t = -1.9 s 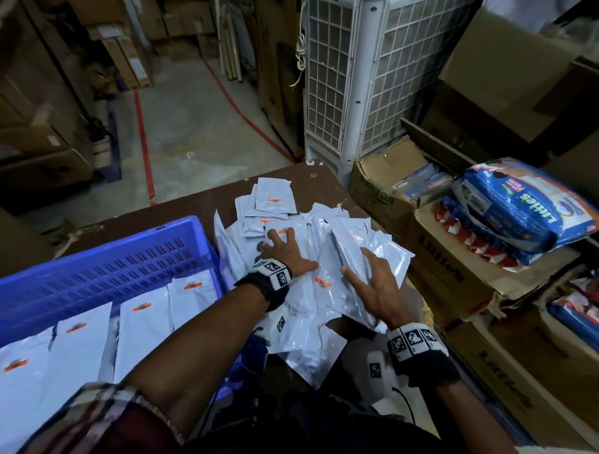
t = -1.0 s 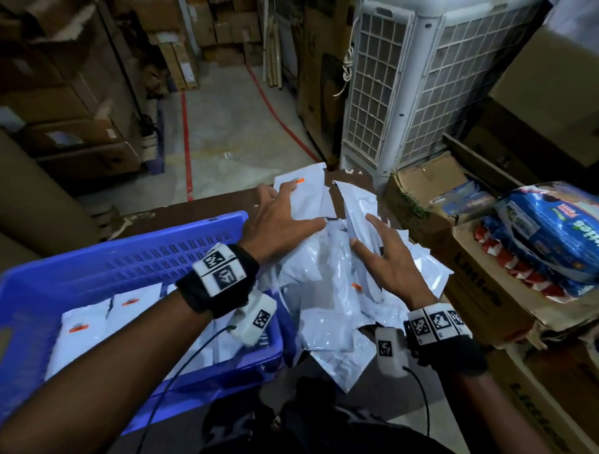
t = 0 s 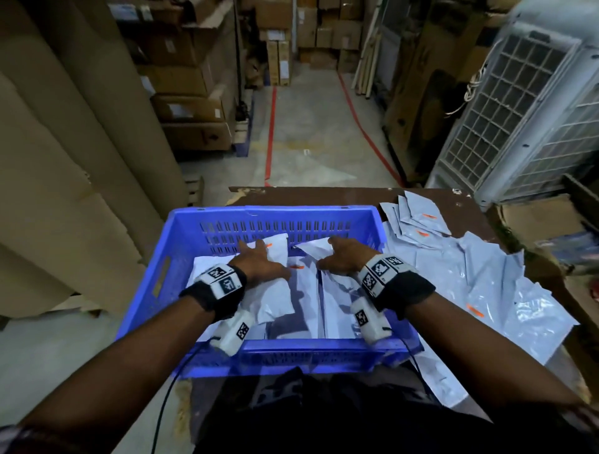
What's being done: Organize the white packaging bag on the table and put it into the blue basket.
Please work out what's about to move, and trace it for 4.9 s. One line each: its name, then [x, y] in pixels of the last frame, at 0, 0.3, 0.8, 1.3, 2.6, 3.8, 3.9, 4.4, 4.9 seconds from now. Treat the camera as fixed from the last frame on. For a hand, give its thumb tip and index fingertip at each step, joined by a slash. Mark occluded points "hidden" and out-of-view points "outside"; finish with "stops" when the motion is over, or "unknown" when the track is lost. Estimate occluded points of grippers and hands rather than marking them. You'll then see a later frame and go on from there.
white packaging bag with orange label: [269, 278] [287, 278] [297, 295] [295, 300] [295, 296] [295, 296] [295, 296] hidden hidden
white packaging bag with orange label: [339, 276] [340, 287] [341, 292] [340, 300] stops
left hand: [292, 273]/[262, 241] [308, 273]/[278, 237] [322, 295]/[293, 262] [300, 327]/[302, 265] [337, 274]/[330, 262] [432, 225]/[425, 209] [426, 219]/[421, 204] [414, 217]/[403, 205] [421, 225]/[409, 216]
right hand: [318, 261]/[333, 240] [327, 265]/[343, 244] [319, 289]/[338, 261] [323, 299]/[342, 258] [339, 281]/[338, 264] [454, 223]/[459, 227] [451, 215]/[455, 218] [413, 211]/[433, 206] [432, 216]/[440, 207]

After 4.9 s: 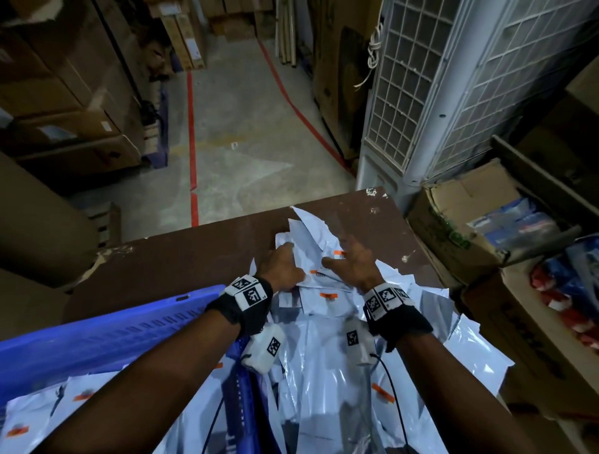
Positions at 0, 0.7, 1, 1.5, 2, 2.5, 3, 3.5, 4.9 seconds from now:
white packaging bag with orange label: [314, 257] [344, 320] [354, 324] [368, 337] [353, 327] [352, 332] [344, 325] [355, 338] outside
white packaging bag with orange label: [323, 239] [372, 313] [399, 332] [411, 368] [401, 343] [430, 367] [411, 359] [416, 356] outside
left hand: [309, 277]/[299, 260] [341, 341]/[345, 337] [335, 326]/[351, 299] [336, 329]/[382, 309] [364, 326]/[351, 291] [350, 358]/[339, 282] [353, 339]/[333, 273] [378, 342]/[354, 282] [27, 438]/outside
right hand: [324, 259]/[336, 239] [380, 364]/[392, 317] [423, 388]/[413, 332] [472, 395]/[429, 334] [453, 391]/[451, 342] [417, 353]/[416, 373] [377, 351]/[425, 328] [387, 376]/[416, 334] outside/[116, 387]

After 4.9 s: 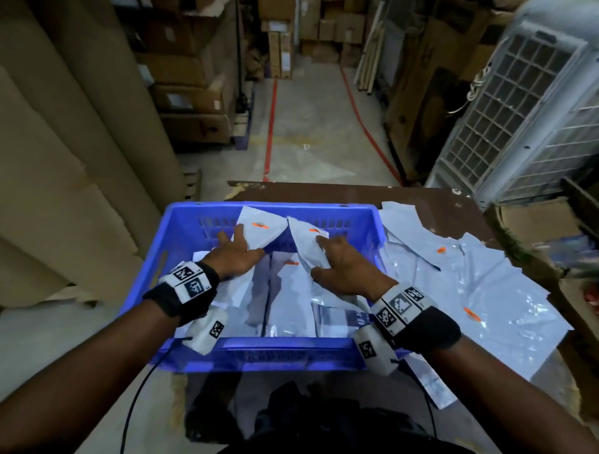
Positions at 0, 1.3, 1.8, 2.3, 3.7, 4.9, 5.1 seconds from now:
white packaging bag with orange label: [243, 255] [205, 298] [202, 297] [196, 299] [203, 279] stops
white packaging bag with orange label: [320, 262] [249, 291] [244, 298] [242, 297] [248, 279] stops
left hand: [264, 249]/[240, 224] [208, 274]/[214, 260] [202, 303]/[211, 296] [200, 300]/[205, 290] [280, 275]/[280, 262] [447, 270]/[448, 240] [447, 268]/[450, 235]
right hand: [311, 269]/[320, 235] [250, 287]/[249, 263] [241, 305]/[238, 251] [226, 306]/[229, 264] [348, 266]/[352, 242] [494, 324]/[501, 307] [509, 324]/[509, 295]

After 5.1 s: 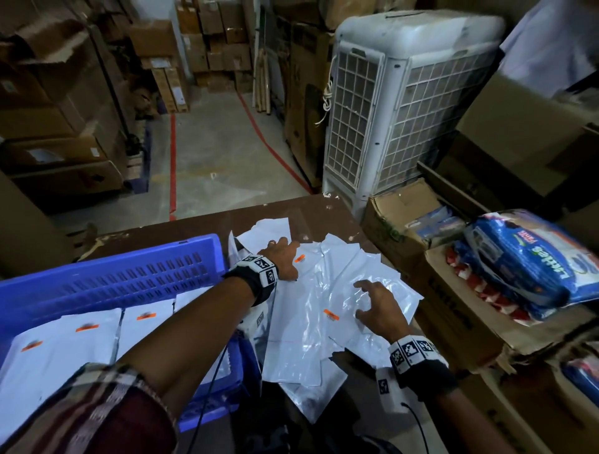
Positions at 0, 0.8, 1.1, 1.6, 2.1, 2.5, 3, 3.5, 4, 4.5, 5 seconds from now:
white packaging bag with orange label: [295, 276] [296, 267] [293, 272] [304, 264] [311, 274] [310, 285] [313, 277] [263, 255] [120, 307] [81, 333] [130, 341]
white packaging bag with orange label: [358, 298] [357, 297] [354, 309] [366, 297] [363, 309] [363, 312] [370, 310] [339, 285] [210, 293] [175, 309] [189, 328]
left hand: [295, 277]/[297, 243] [284, 269]/[298, 240] [286, 266]/[294, 245] [302, 260]/[292, 239] [328, 271]/[298, 233] [332, 306]/[311, 252] [332, 287]/[315, 248] [280, 261]/[265, 219] [139, 303]/[117, 266] [99, 322]/[70, 299] [145, 326]/[112, 295]
right hand: [358, 314]/[355, 286] [352, 311]/[337, 282] [365, 304]/[363, 280] [351, 287]/[374, 271] [338, 317]/[367, 275] [338, 312]/[367, 282] [352, 309]/[377, 281] [320, 286]/[347, 255] [192, 301]/[214, 262] [153, 311]/[176, 276] [179, 314]/[191, 285]

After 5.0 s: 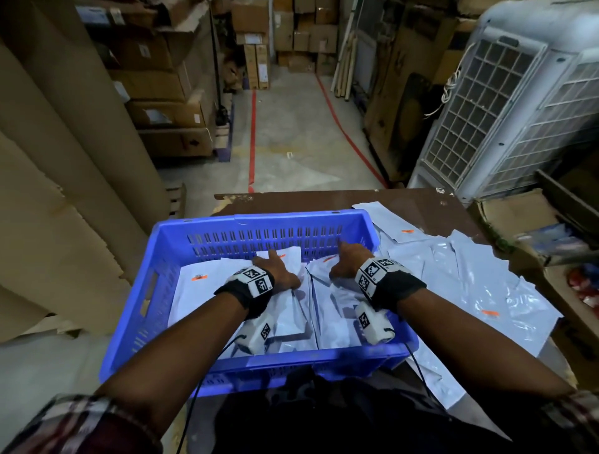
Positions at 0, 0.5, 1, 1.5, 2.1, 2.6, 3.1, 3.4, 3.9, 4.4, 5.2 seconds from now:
white packaging bag with orange label: [285, 292] [288, 304] [284, 308] [287, 309] [286, 310] [289, 301] stops
white packaging bag with orange label: [339, 292] [336, 299] [337, 304] [337, 304] [338, 306] [347, 296] stops
white packaging bag with orange label: [459, 319] [459, 319] [459, 319] [459, 319] [459, 319] [459, 319] [459, 319] [459, 319] [450, 316] [460, 307] [480, 258]
left hand: [302, 282]/[266, 249] [303, 296]/[272, 265] [289, 329]/[292, 268] [304, 332]/[298, 271] [298, 336]/[301, 271] [323, 290]/[317, 266] [412, 279]/[406, 266] [457, 286]/[449, 273] [458, 303]/[429, 265] [460, 284]/[435, 252] [446, 249]/[464, 253]
right hand: [335, 278]/[340, 253] [340, 283]/[338, 271] [334, 323]/[322, 274] [337, 313]/[326, 267] [342, 308]/[321, 271] [352, 286]/[338, 254] [439, 291]/[434, 271] [465, 311]/[465, 291] [459, 305]/[465, 283] [468, 289]/[481, 261] [486, 279]/[480, 261]

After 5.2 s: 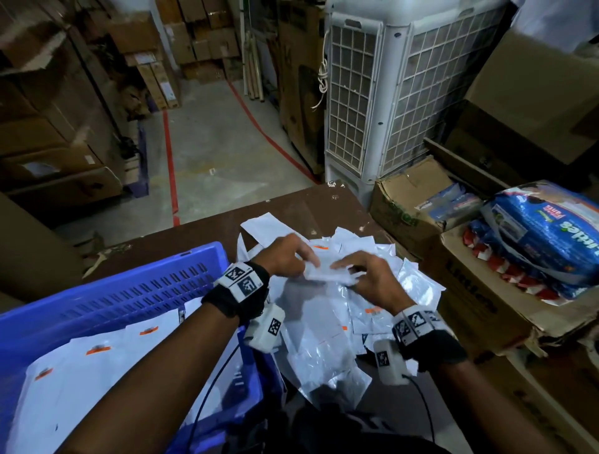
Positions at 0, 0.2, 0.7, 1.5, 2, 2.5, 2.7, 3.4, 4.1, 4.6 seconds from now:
white packaging bag with orange label: [326, 270] [318, 285] [322, 283] [305, 284] [306, 287] [308, 290] [309, 286] [283, 271] [111, 334] [133, 362]
white packaging bag with orange label: [363, 267] [363, 267] [376, 280] [362, 288] [369, 323] [374, 320] [375, 319] [346, 296] [184, 312] [203, 324]
left hand: [298, 266]/[318, 265] [294, 286]/[312, 293] [331, 291]/[317, 253] [325, 299]/[298, 263] [327, 304]/[295, 267] [327, 302]/[300, 271] [332, 299]/[303, 267] [295, 281]/[273, 245] [124, 342]/[74, 300] [146, 359]/[105, 318]
right hand: [348, 284]/[334, 269] [353, 316]/[332, 303] [371, 293]/[378, 278] [394, 281]/[388, 274] [372, 299]/[354, 291] [343, 319]/[372, 292] [346, 328]/[374, 294] [325, 300]/[343, 275] [135, 335]/[164, 283] [173, 331]/[191, 294]

